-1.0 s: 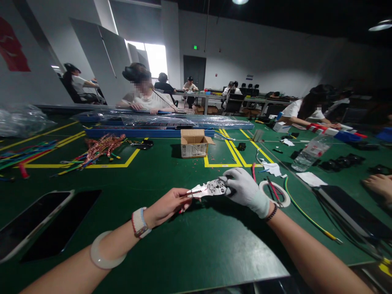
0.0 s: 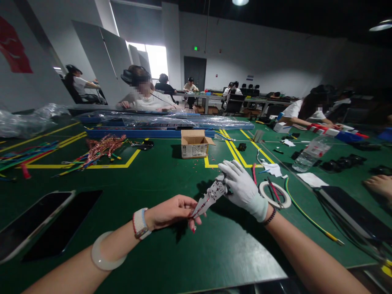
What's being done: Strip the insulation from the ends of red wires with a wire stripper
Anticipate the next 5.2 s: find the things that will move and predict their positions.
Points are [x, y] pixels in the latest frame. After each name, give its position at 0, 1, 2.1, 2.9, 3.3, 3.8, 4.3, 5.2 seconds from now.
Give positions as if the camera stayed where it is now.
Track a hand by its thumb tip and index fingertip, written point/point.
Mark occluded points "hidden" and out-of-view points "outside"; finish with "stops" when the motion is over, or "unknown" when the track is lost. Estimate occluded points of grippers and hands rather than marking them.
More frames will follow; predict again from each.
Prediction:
red wire with long bare copper strands: [192, 214] [185, 179] [190, 176] [200, 179] [208, 181] [208, 180] [198, 177] [195, 172]
left hand: [199, 214]/[204, 216] [200, 209]/[202, 209] [201, 206]/[203, 208] [201, 208]/[203, 213] [200, 212]/[203, 218] [200, 211]/[203, 217] [201, 207]/[203, 210] [200, 203]/[201, 202]

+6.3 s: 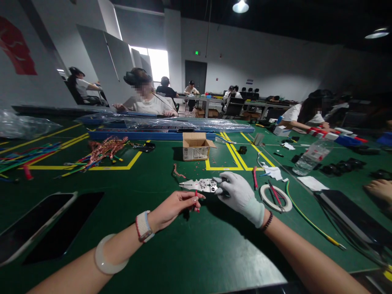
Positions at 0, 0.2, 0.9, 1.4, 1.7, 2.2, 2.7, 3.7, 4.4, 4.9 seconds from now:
metal wire stripper: [208, 186] [207, 187] [209, 188] [211, 192] [211, 190] [212, 187] [214, 187] [216, 187] [216, 187] [212, 188]
red wire with long bare copper strands: [184, 177] [175, 181] [177, 180] [166, 184] [167, 181] [191, 176] [198, 177] [209, 176] [212, 176] [199, 178]
left hand: [201, 200]/[205, 198] [202, 202]/[205, 200] [203, 200]/[206, 199] [202, 199]/[204, 202] [201, 197]/[203, 201] [203, 202]/[206, 204] [204, 202]/[206, 205] [205, 206]/[207, 209] [204, 205]/[205, 207] [202, 199]/[204, 203]
right hand: [220, 191]/[220, 190] [219, 196]/[214, 186] [220, 194]/[222, 193] [215, 200]/[226, 210] [217, 197]/[223, 205] [225, 195]/[217, 187] [226, 193]/[219, 185] [228, 191]/[219, 181] [227, 192]/[219, 184] [222, 199]/[225, 197]

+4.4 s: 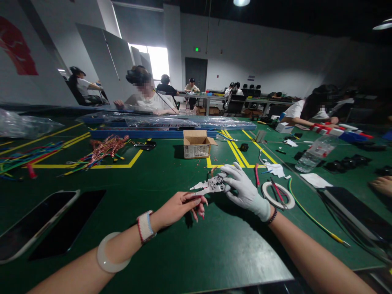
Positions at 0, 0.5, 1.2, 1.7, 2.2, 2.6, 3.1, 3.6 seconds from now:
metal wire stripper: [216, 185] [213, 185] [221, 155] [201, 148] [220, 154] [217, 161] [218, 165] [214, 166]
red wire with long bare copper strands: [212, 173] [199, 175] [194, 167] [180, 162] [181, 160] [138, 176] [173, 158] [89, 142]
left hand: [205, 202]/[206, 205] [202, 197]/[205, 200] [199, 192]/[204, 191] [190, 182]/[194, 180] [190, 181]/[193, 177] [186, 178]/[189, 175] [149, 163]/[150, 165] [76, 122]/[83, 125]
right hand: [228, 189]/[220, 182] [223, 196]/[225, 195] [224, 168]/[229, 179] [204, 151]/[199, 153] [218, 162]/[221, 163] [223, 172]/[221, 166] [220, 175]/[219, 175] [219, 177]/[216, 175]

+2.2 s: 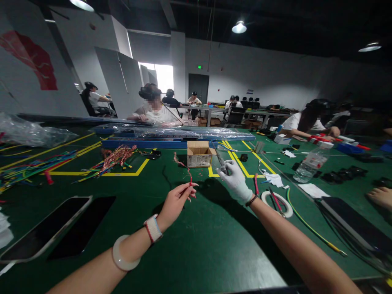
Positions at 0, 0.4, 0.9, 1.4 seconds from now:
metal wire stripper: [222, 163] [219, 170] [220, 174] [216, 175]
red wire with long bare copper strands: [187, 169] [150, 183] [179, 167] [107, 152]
left hand: [195, 188]/[197, 185] [191, 185]/[193, 182] [158, 171]/[158, 173] [100, 135]/[105, 137]
right hand: [220, 171]/[222, 172] [225, 180]/[223, 175] [222, 183]/[221, 184] [220, 185]/[218, 183]

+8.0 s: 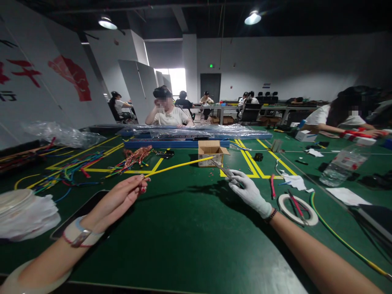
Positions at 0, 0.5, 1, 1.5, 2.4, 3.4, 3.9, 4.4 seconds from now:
metal wire stripper: [227, 172] [228, 176] [227, 178] [226, 179] [225, 181] [223, 186] [220, 188] [224, 185]
red wire with ring terminal: hidden hidden hidden hidden hidden hidden [57, 140] [148, 167]

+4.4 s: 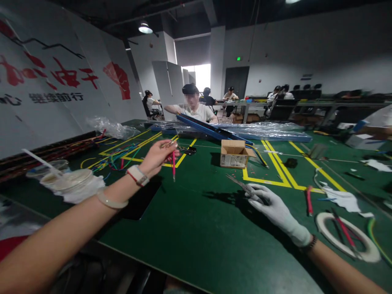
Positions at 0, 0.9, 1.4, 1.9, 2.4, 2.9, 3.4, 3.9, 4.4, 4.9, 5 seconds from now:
metal wire stripper: [248, 189] [255, 198] [253, 199] [263, 191] [257, 196] [256, 200] [268, 196] [261, 186] [260, 191] stops
red wire with ring terminal: [174, 162] [228, 182] [227, 185] [240, 169] [237, 174] [221, 169] [216, 180] [229, 197] [226, 200] [225, 202] [223, 201]
left hand: [178, 145]/[173, 141] [237, 168]/[229, 161] [243, 170]/[237, 166] [230, 175]/[234, 169] [233, 180]/[232, 174] [216, 166]/[217, 163] [216, 169]/[218, 165] [233, 186]/[232, 183] [233, 187]/[234, 188] stops
right hand: [251, 201]/[247, 196] [260, 212]/[260, 211] [260, 213]/[263, 215] [266, 204]/[271, 208] [262, 209]/[266, 212] [266, 214]/[267, 215] [277, 212]/[278, 214] [273, 200]/[269, 192] [276, 201]/[269, 195] stops

